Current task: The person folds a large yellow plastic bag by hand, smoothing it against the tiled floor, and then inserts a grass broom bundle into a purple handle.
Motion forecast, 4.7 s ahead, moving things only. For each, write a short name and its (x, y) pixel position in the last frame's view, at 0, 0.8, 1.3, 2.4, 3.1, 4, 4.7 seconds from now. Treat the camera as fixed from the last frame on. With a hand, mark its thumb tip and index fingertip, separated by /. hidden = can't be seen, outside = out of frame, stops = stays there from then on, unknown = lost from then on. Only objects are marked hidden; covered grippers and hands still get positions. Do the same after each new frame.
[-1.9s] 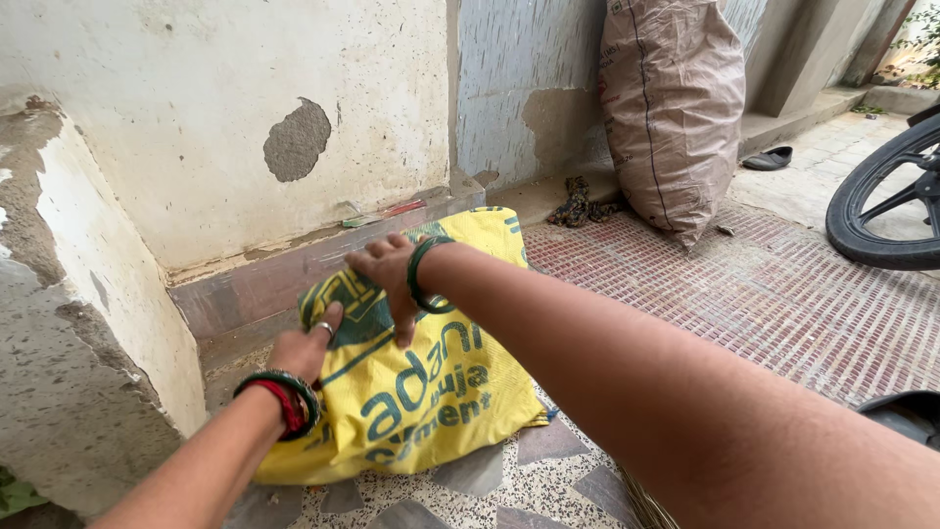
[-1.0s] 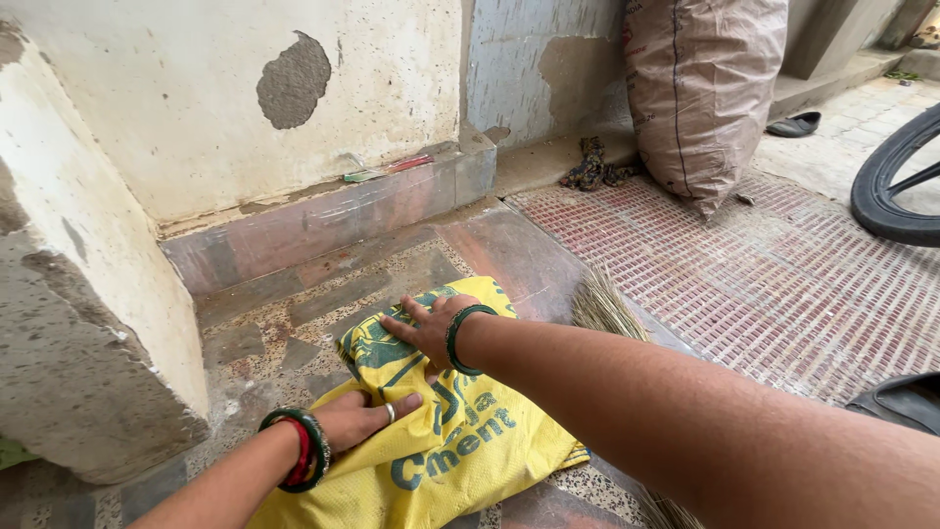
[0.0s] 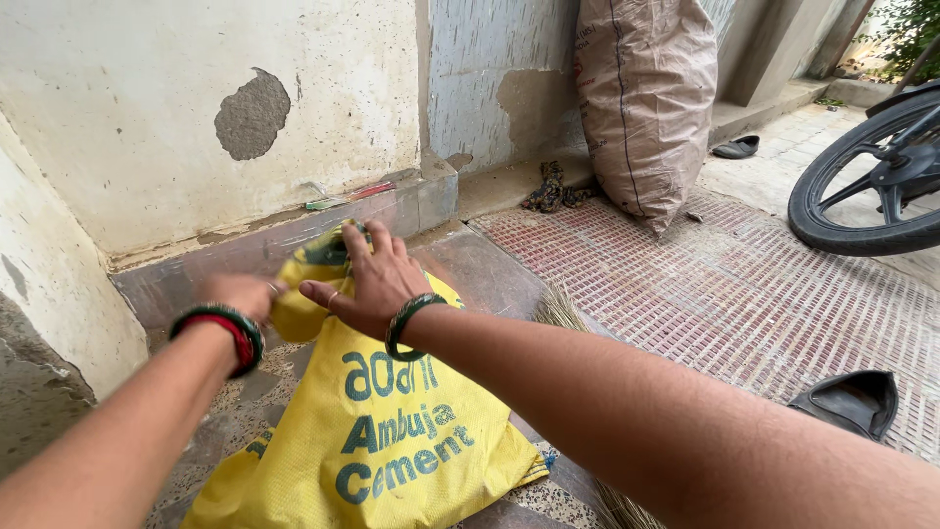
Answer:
yellow cement sack: (379, 397) (330, 341) (342, 377) (263, 293) (282, 267) (287, 175) (279, 178)
left hand: (288, 285)/(282, 290) (286, 294)/(265, 311) (377, 514)/(352, 383) (177, 261)/(191, 259) (156, 270)/(103, 236) (59, 38)/(64, 10) outside
right hand: (309, 293)/(353, 225) (331, 110)/(325, 115) (417, 525)/(388, 439) (341, 318)/(343, 226) (318, 92)/(332, 105) (376, 171)/(456, 155) (80, 173)/(183, 89)

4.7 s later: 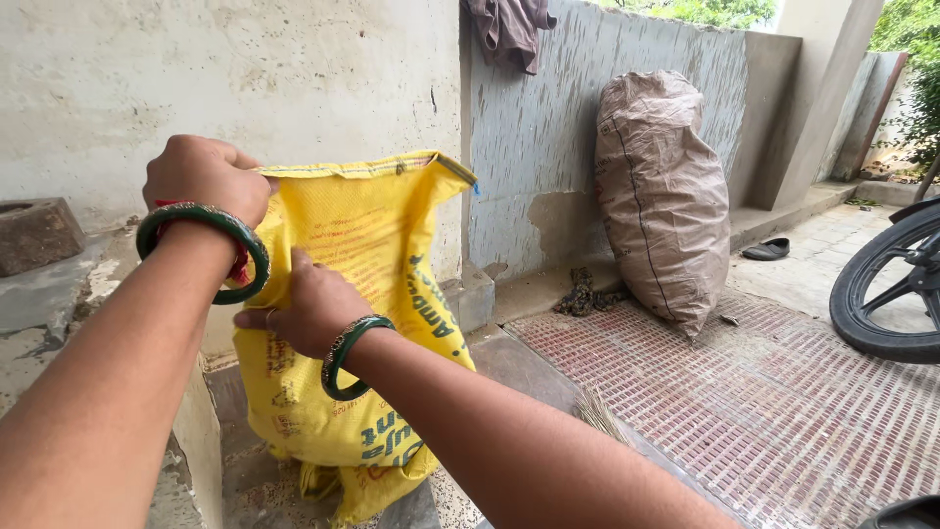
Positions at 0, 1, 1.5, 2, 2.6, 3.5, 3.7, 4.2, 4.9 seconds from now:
yellow cement sack: (360, 316) (317, 322) (264, 302) (314, 296) (319, 302) (277, 281) (275, 265) (262, 263) (281, 261)
left hand: (265, 185)/(256, 176) (302, 236)/(300, 211) (197, 239)/(194, 223) (280, 183)/(272, 170) (225, 200)/(224, 187) (146, 285)/(146, 259) (141, 248)/(133, 232) (199, 199)/(195, 185) (238, 200)/(249, 180)
right hand: (232, 324)/(298, 257) (274, 97)/(269, 126) (280, 407)/(332, 313) (332, 252)/(345, 255) (309, 199)/(335, 212) (457, 299)/(457, 303) (462, 268)/(461, 273) (422, 233)/(416, 239) (287, 162)/(290, 183)

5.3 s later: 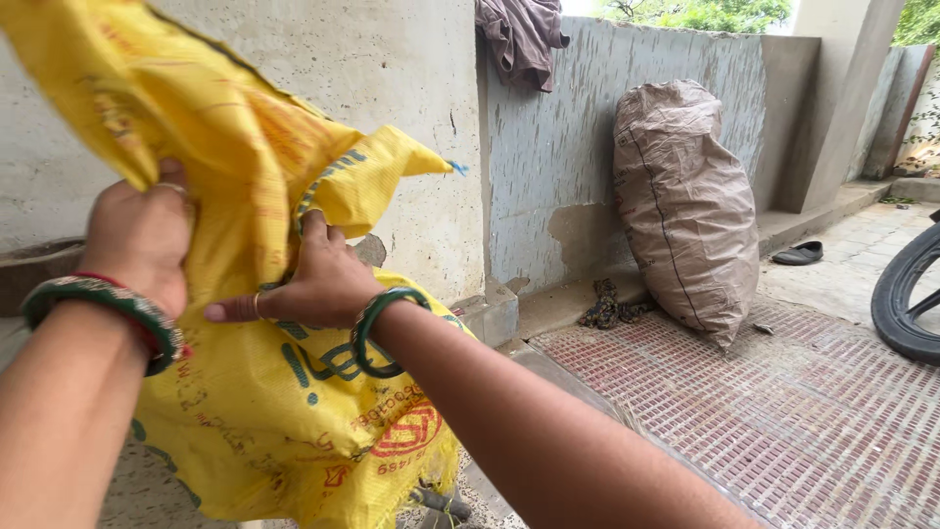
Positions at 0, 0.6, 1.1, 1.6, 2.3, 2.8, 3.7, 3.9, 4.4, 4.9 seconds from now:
yellow cement sack: (264, 272) (262, 307) (267, 335) (280, 373) (278, 377) (253, 375) (306, 387) (330, 367) (396, 344) (410, 296)
left hand: (176, 156)/(206, 153) (302, 294)/(192, 178) (275, 334)/(234, 308) (244, 354)/(230, 335) (223, 357)/(208, 350) (166, 335)/(151, 321) (290, 409)/(253, 372) (286, 397)/(266, 372) (329, 479)/(293, 412) outside
right hand: (224, 319)/(318, 218) (297, 227)/(308, 230) (285, 277)/(291, 282) (346, 476)/(377, 373) outside outside outside (319, 492)/(353, 450) (350, 411)/(345, 417) (328, 346)/(322, 357)

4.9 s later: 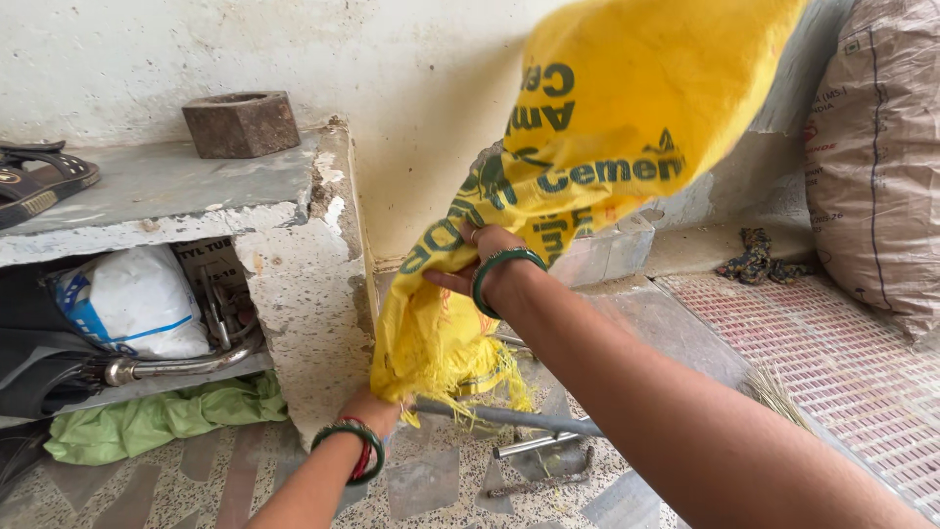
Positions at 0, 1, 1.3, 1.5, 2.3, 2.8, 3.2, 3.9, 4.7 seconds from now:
yellow cement sack: (551, 191) (582, 287) (585, 290) (584, 288) (596, 324) (603, 320) (594, 275) (655, 274) (561, 311)
left hand: (412, 408)/(397, 402) (381, 336)/(388, 333) (378, 311)/(382, 314) (388, 298)/(393, 299) (413, 281)/(405, 276) (392, 282)/(384, 278) (378, 283)/(387, 276) (489, 305)/(461, 289) (403, 276)/(394, 272)
right hand: (464, 224)/(455, 233) (538, 393)/(528, 376) (550, 422)/(536, 396) (541, 452)/(535, 441) (539, 427)/(533, 410) (491, 388)/(476, 360) (491, 308)/(516, 208) (557, 179)/(536, 164) (493, 301)/(487, 254)

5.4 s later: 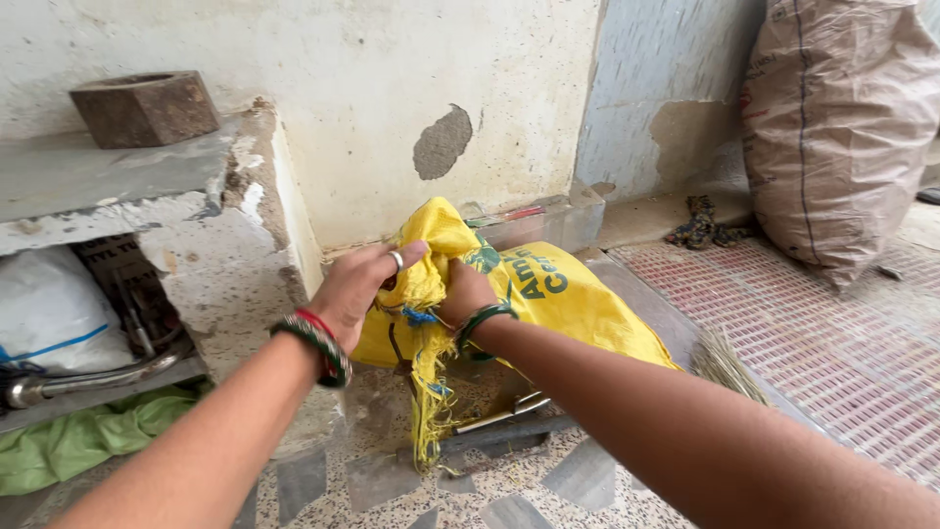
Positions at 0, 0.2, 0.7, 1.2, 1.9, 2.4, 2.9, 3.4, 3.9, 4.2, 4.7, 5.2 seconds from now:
yellow cement sack: (514, 301) (508, 297) (506, 290) (535, 294) (535, 299) (540, 295) (509, 285) (494, 286) (499, 287) (495, 288) (500, 297) (492, 297)
thin rusty metal rod: (398, 365) (399, 367) (399, 369) (432, 395) (360, 335) (318, 321) (363, 427) (381, 475) (383, 503) (387, 495) (391, 503) (369, 512)
left hand: (413, 252)/(418, 256) (335, 303)/(347, 303) (398, 323)/(412, 322) (445, 348)/(451, 350) (365, 280)/(371, 293) (306, 263)/(308, 275) (378, 355)/(377, 358) (424, 428)/(395, 438) (408, 425)/(395, 439) (382, 412)/(377, 419) (415, 474)/(418, 456) (377, 503)/(367, 498)
right hand: (426, 292)/(445, 275) (453, 295)/(450, 283) (437, 298)/(455, 255) (427, 276)/(463, 267) (455, 317)/(454, 293) (484, 304)/(475, 281) (427, 262)/(435, 243) (399, 240)/(405, 231) (399, 237)/(408, 226) (407, 223)/(418, 212) (398, 247)/(414, 236) (386, 274)/(396, 259)

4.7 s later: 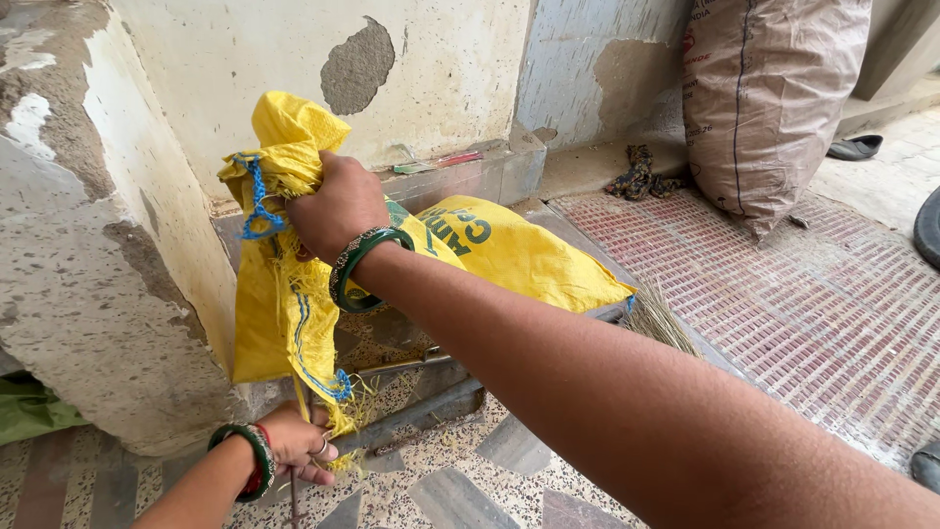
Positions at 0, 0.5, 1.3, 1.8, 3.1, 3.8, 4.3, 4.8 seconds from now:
yellow cement sack: (419, 250) (409, 251) (367, 289) (390, 311) (419, 183) (404, 128) (503, 105) outside
thin rusty metal rod: (295, 485) (276, 493) outside hidden (314, 346) (386, 292) (425, 274) (430, 239)
left hand: (332, 447)/(337, 427) (292, 479)/(282, 474) (283, 469)/(278, 449) (267, 468)/(256, 458) (267, 246)/(274, 236) (365, 156)/(373, 153) (459, 155)/(468, 153) (473, 133)/(486, 108)
right hand: (288, 189)/(311, 177) (274, 222)/(289, 205) (281, 420)/(301, 384) (368, 437)/(335, 414) (461, 178)/(510, 114) (351, 171)/(388, 116) (501, 34)/(526, 35) outside

